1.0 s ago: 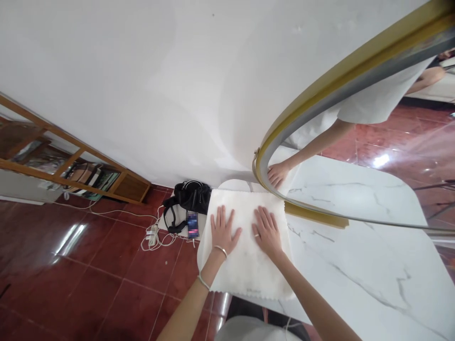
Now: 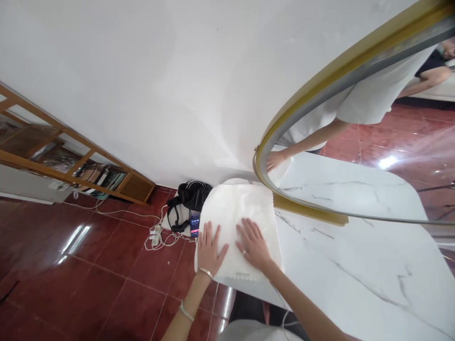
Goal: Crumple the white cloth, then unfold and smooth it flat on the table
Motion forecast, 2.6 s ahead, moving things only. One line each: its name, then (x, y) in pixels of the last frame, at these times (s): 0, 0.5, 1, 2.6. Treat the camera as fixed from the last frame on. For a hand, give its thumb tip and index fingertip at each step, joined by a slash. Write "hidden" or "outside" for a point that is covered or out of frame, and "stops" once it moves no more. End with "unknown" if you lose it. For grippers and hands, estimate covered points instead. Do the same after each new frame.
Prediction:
white cloth: (239, 231) (268, 243) (240, 249) outside
left hand: (225, 244)/(220, 226) (255, 251)/(251, 230) (226, 259)/(222, 242) outside
right hand: (239, 242)/(237, 226) (268, 260)/(266, 242) (237, 282)/(238, 252) unknown

